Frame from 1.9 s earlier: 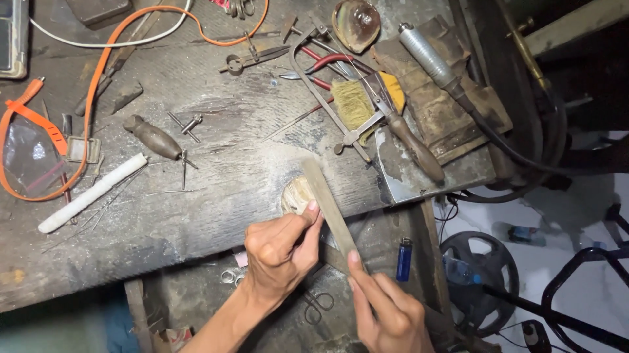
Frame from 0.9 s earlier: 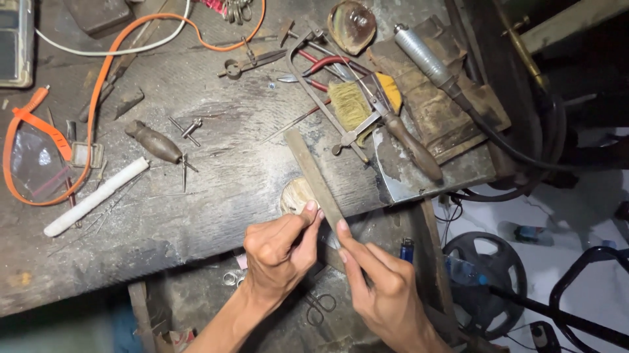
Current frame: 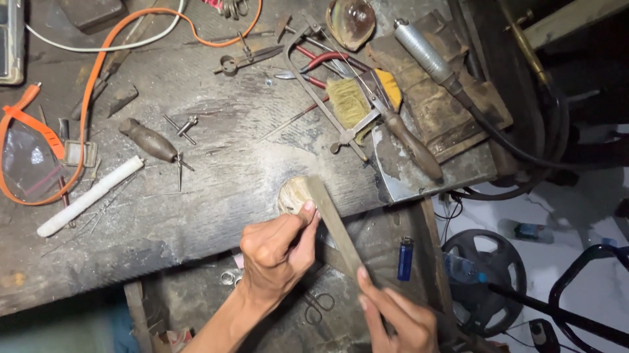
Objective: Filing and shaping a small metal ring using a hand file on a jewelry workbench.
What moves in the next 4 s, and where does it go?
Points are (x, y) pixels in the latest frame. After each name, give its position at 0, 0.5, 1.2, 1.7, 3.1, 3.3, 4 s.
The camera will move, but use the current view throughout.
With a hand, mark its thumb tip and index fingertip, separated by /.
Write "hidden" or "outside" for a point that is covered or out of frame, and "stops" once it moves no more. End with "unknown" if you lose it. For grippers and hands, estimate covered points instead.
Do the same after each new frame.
flat metal hand file: (339, 232) (338, 217) (324, 198) (322, 155) (370, 163) stops
small silver ring: (316, 209) (319, 205) (318, 206) (326, 217) (344, 239) stops
left hand: (317, 209)/(310, 228) (320, 210)/(313, 220) (317, 209)/(310, 228) (324, 226)/(323, 215) (332, 238)/(347, 229) (333, 239)/(347, 229) (334, 241)/(345, 236)
right hand: (362, 289)/(357, 266) (362, 281)/(359, 258) (348, 270)/(348, 242) (336, 220)/(332, 203) (340, 243)/(356, 230) (339, 244)/(355, 230) (345, 248)/(355, 231)

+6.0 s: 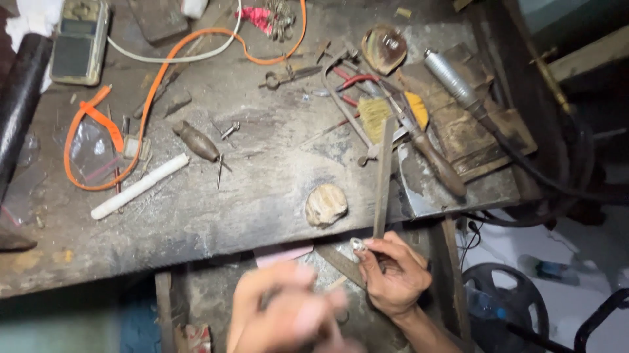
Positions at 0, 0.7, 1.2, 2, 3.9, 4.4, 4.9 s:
flat metal hand file: (384, 180) (378, 184) (362, 188) (369, 185) (312, 180) (317, 180) (321, 196)
small silver ring: (357, 244) (356, 249) (351, 245) (347, 243) (311, 210) stops
left hand: (341, 340)/(319, 314) (345, 246)/(358, 245) (354, 256)/(363, 237) (348, 253)/(345, 250) (307, 215)/(311, 211) stops
right hand: (360, 245)/(367, 243) (355, 251)/(364, 246) (356, 256)/(356, 247) (353, 254)/(359, 245) (325, 254)/(326, 227) (322, 251)/(327, 225) (325, 264)/(327, 242)

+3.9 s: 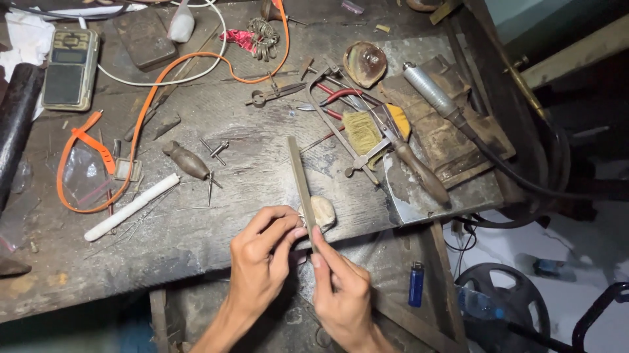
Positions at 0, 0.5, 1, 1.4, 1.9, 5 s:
flat metal hand file: (303, 191) (308, 191) (313, 206) (323, 267) (328, 262) (327, 247)
left hand: (298, 226)/(302, 222) (301, 225)/(305, 224) (301, 225)/(305, 225) (302, 223)/(305, 221) (301, 224)/(305, 220) (286, 227)/(304, 219)
right hand: (318, 263)/(318, 237) (316, 260)/(319, 235) (319, 274)/(320, 251) (333, 330)/(330, 310) (333, 330)/(334, 304) (338, 304)/(338, 282)

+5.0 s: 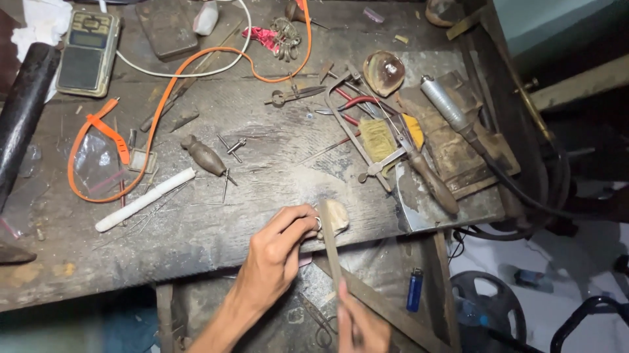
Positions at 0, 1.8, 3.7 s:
flat metal hand file: (332, 251) (330, 271) (348, 266)
left hand: (296, 229)/(316, 223) (296, 229)/(313, 224) (311, 228)/(313, 216)
right hand: (341, 308)/(342, 286) (336, 320)/(341, 316) (357, 327)/(364, 296)

